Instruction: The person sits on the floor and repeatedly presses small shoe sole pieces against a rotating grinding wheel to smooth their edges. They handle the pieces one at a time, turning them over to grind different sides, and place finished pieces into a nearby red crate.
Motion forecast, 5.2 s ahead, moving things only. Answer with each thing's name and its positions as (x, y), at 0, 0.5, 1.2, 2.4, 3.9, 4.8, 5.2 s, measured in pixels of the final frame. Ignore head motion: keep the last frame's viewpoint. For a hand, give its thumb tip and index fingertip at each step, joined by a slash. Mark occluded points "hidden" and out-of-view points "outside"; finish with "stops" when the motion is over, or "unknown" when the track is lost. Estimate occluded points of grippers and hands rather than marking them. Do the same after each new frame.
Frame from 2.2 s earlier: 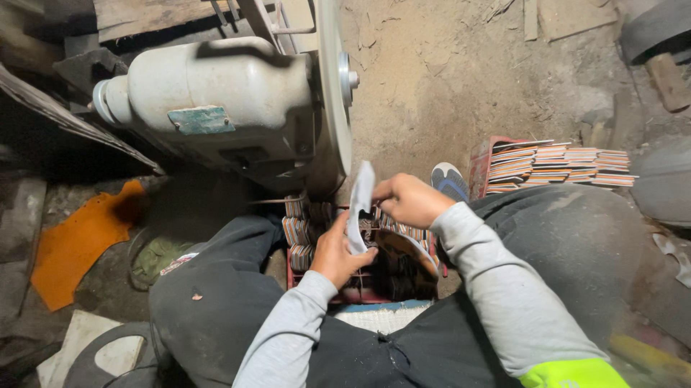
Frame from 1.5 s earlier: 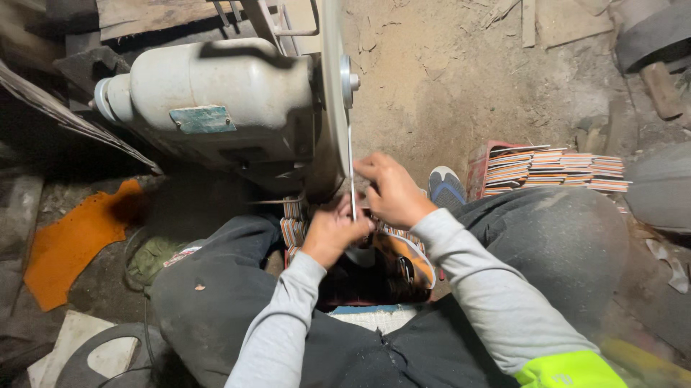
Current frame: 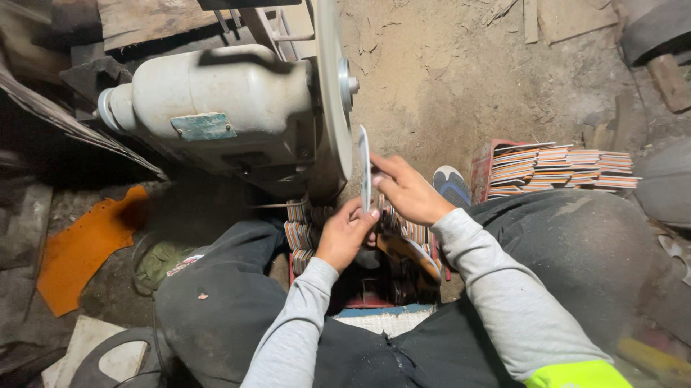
white curved sole piece: (365, 169) (352, 158) (362, 183) (397, 246) hidden (351, 230) hidden
stack of orange, black and white sole pieces: (417, 254) (417, 254) (417, 254) (387, 247) (341, 234) (345, 233) (366, 217)
left hand: (375, 216)/(374, 202) (360, 195)/(366, 189) (368, 231)/(364, 220) (391, 246)/(378, 236) (326, 218)/(330, 209) (344, 220)/(341, 212) (357, 227)/(362, 207)
right hand: (378, 181)/(369, 156) (368, 171)/(356, 140) (384, 191)/(364, 164) (419, 252)/(419, 239) (357, 247)/(344, 223) (355, 260)/(359, 207) (394, 223)/(402, 180)

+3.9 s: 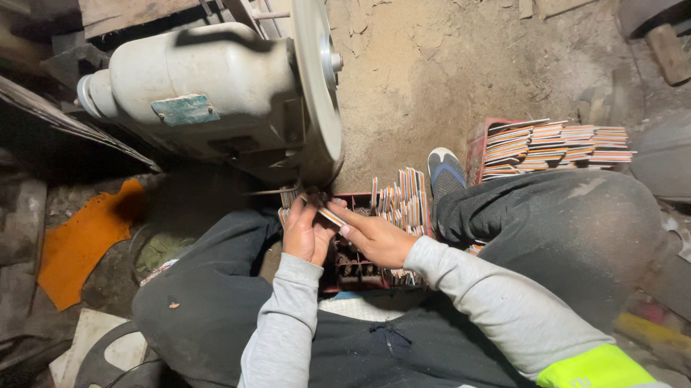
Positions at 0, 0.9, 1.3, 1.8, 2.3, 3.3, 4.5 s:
stack of orange, black and white sole pieces: (326, 214) (332, 213) (351, 197) (349, 192) (373, 193) (372, 189) hidden
white curved sole piece: (363, 238) (363, 238) (363, 238) (363, 238) (363, 238) (363, 238) (348, 195)
left hand: (314, 200)/(318, 191) (332, 202)/(330, 195) (345, 208)/(349, 188) (350, 196)/(344, 183) (376, 205)/(368, 200) (377, 196)/(378, 199) (339, 232)/(320, 212)
right hand: (343, 227)/(331, 204) (344, 241)/(346, 188) (382, 203)/(389, 159) (399, 183)/(405, 150) (399, 182)/(405, 151) (393, 192)/(398, 176) (349, 219)/(353, 176)

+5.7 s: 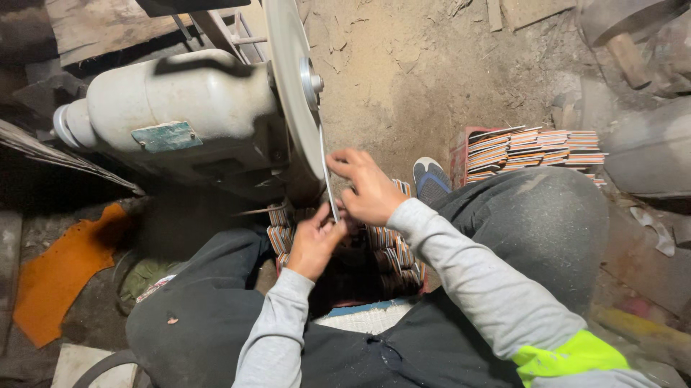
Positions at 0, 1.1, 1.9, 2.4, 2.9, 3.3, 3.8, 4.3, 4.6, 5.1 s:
white curved sole piece: (327, 175) (330, 205) (301, 163) (324, 184) (306, 153) (319, 199) (310, 147) (339, 216) (351, 210) (326, 184)
left hand: (348, 226)/(346, 206) (346, 244)/(334, 218) (335, 199)/(338, 194) (350, 228)/(336, 205) (335, 196)/(340, 192) (350, 245)/(341, 226) (338, 196)/(339, 187) (370, 264)/(357, 249) (393, 259)/(367, 243) (358, 228)/(347, 203)
right hand: (350, 193)/(329, 163) (364, 208)/(342, 190) (336, 172)/(319, 134) (360, 190)/(341, 172) (337, 175)/(326, 138) (360, 216)/(337, 193) (336, 172)/(322, 137) (369, 241)/(351, 215) (382, 219)/(369, 197) (368, 156)/(352, 157)

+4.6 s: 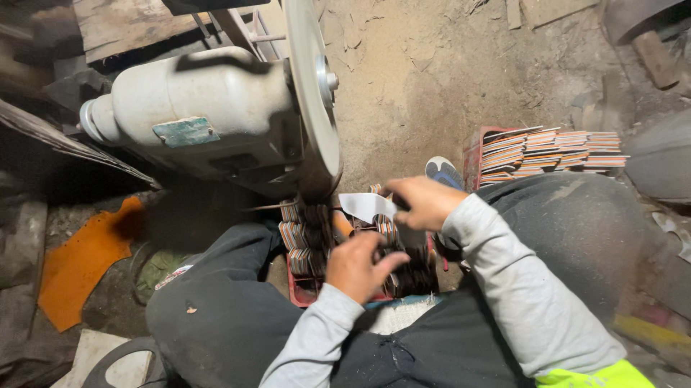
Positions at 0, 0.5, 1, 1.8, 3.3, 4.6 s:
white curved sole piece: (366, 206) (357, 182) (338, 165) (342, 172) (340, 200) (351, 202)
left hand: (405, 258)/(378, 240) (370, 226)/(359, 201) (351, 195)/(355, 187) (358, 209)/(361, 196) (357, 235)/(331, 220) (333, 228)/(317, 217)
right hand: (394, 217)/(381, 195) (382, 153)/(366, 154) (361, 165)/(337, 141) (361, 170)/(343, 153) (373, 197)/(358, 191) (367, 189)/(369, 192)

